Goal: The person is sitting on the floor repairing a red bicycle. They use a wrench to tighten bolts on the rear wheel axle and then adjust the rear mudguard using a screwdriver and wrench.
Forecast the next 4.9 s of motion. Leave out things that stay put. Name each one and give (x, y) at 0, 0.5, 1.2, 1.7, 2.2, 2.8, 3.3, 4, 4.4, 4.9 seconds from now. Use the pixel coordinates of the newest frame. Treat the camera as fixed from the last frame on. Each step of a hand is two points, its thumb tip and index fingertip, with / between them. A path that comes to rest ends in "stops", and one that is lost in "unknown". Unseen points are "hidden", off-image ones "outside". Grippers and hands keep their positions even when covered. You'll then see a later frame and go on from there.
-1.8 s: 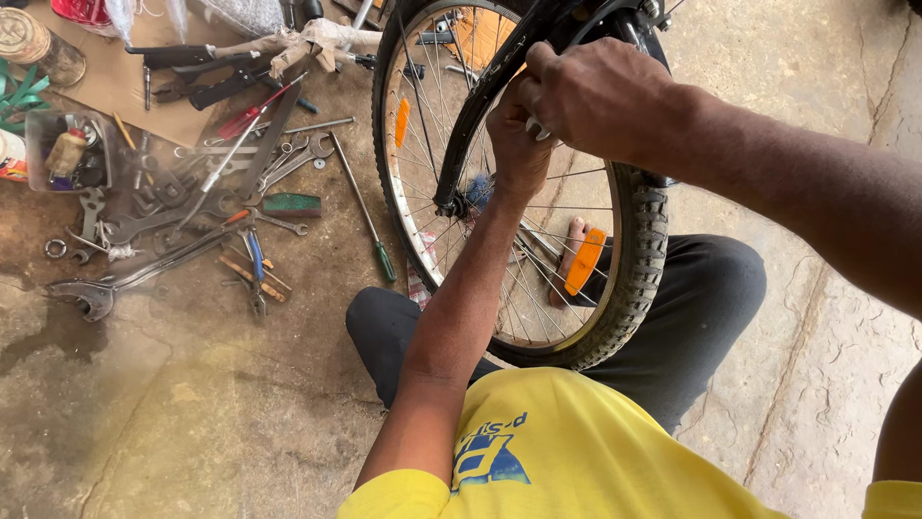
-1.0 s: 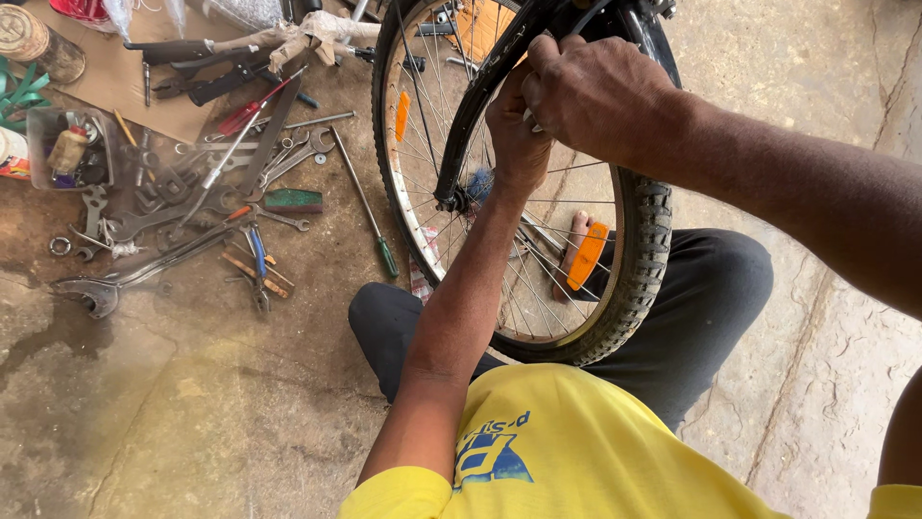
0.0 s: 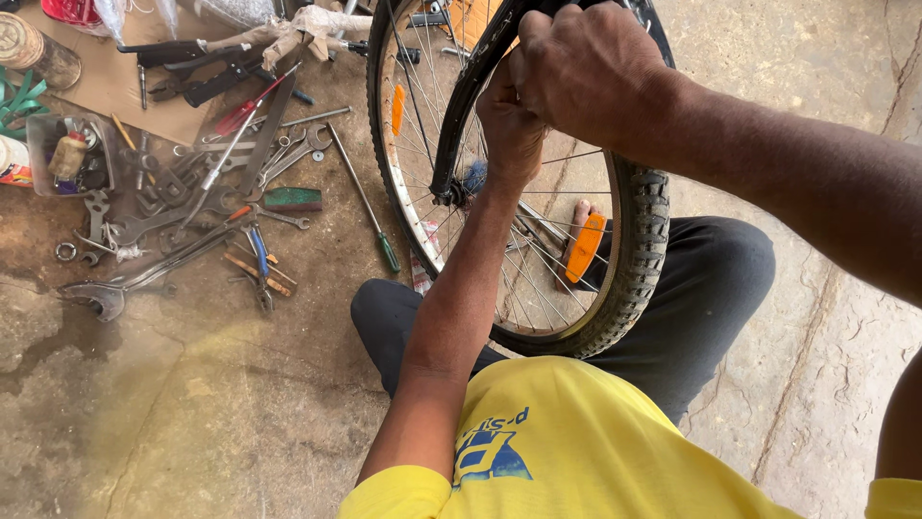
small silver open-end wrench: (542, 96) (549, 89) (533, 107) hidden hidden (688, 147) hidden hidden hidden hidden
bicycle with black fork, mudguard and knobby tire: (519, 151) (519, 151) (519, 151) (519, 151) (514, 158) (558, 169) (556, 180) (556, 180) (556, 180) (559, 189)
left hand: (563, 102)/(544, 69) (568, 99)/(548, 57) (562, 105)/(541, 71) (554, 110)/(535, 82) (562, 117)/(534, 64) (594, 112)/(569, 61) (568, 120)/(562, 83) (392, 238)/(392, 250) (527, 144)/(491, 89) (587, 131)/(541, 93)
right hand: (558, 78)/(553, 45) (544, 80)/(509, 46) (526, 106)/(504, 85) (540, 81)/(529, 49) (723, 15)/(735, 21) (682, 147)/(678, 148) (659, 160)/(658, 154) (676, 172)/(666, 167) (672, 173)/(665, 164) (655, 178)/(658, 167)

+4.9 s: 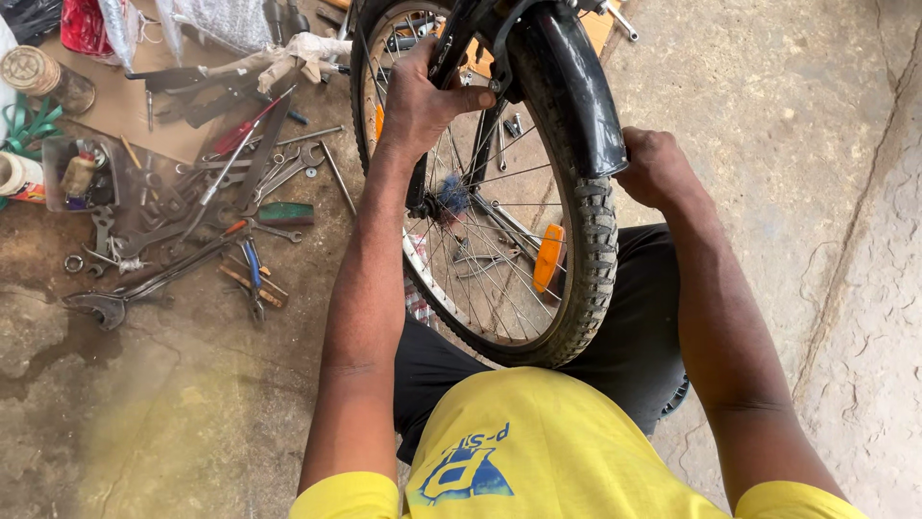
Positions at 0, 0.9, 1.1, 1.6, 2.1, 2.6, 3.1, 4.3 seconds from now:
small silver open-end wrench: hidden (700, 78) (727, 27) (540, 47) (507, 39) (496, 40) (488, 96) (687, 97)
bicycle with black fork, mudguard and knobby tire: (487, 161) (471, 152) (473, 150) (463, 148) (470, 149) (469, 151) (476, 152) (465, 157)
left hand: (495, 101)/(467, 73) (526, 107)/(492, 50) (532, 98)/(497, 41) (520, 98)/(483, 38) (528, 92)/(493, 38) (527, 96)/(490, 41) (512, 85)/(498, 39) (495, 108)/(474, 62)
right hand: (607, 160)/(612, 151) (721, 92)/(710, 80) (752, 50)/(747, 31) (563, 42)/(560, 29) (524, 9)/(516, 9) (503, 5)/outside (472, 135)/(475, 127) (697, 113)/(717, 88)

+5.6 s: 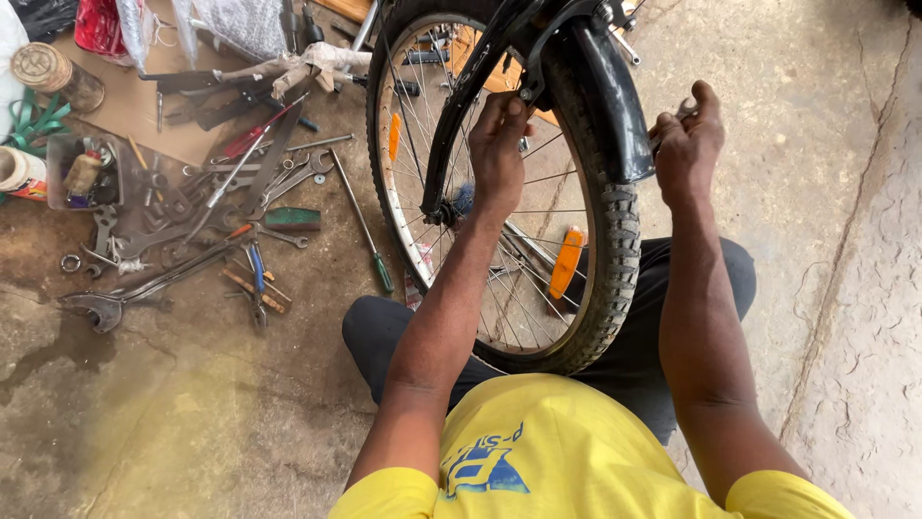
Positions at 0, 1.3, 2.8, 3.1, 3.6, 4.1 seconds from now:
small silver open-end wrench: (671, 124) (550, 97) (555, 83) (541, 94) (559, 95) hidden
left hand: (516, 104)/(533, 107) (561, 114)/(527, 63) (562, 114)/(531, 56) (558, 109)/(529, 63) stops
right hand: (673, 114)/(703, 79) (566, 90)/(570, 92) (575, 63)/(569, 67) (566, 93)/(568, 107) (586, 72)/(575, 71) (542, 76)/(542, 43)

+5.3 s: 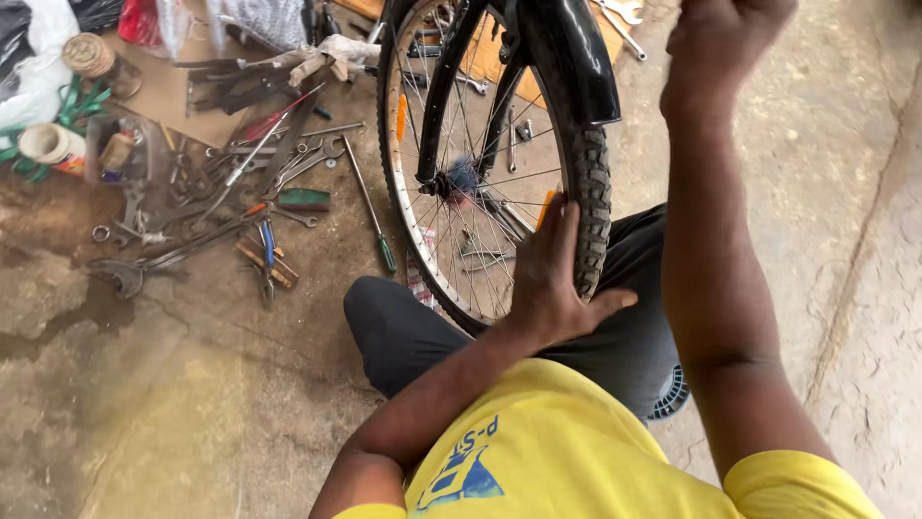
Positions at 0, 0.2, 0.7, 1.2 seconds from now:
small silver open-end wrench: hidden (697, 15) (747, 193) (691, 338)
bicycle with black fork, mudguard and knobby tire: (498, 147) (498, 150) (545, 153) (536, 159)
left hand: (618, 294)/(565, 210) (606, 286)/(563, 210) (557, 276)/(499, 210) (578, 311)/(532, 240)
right hand: outside (707, 22)/outside (728, 206)/(735, 215) (688, 336)/(686, 345)

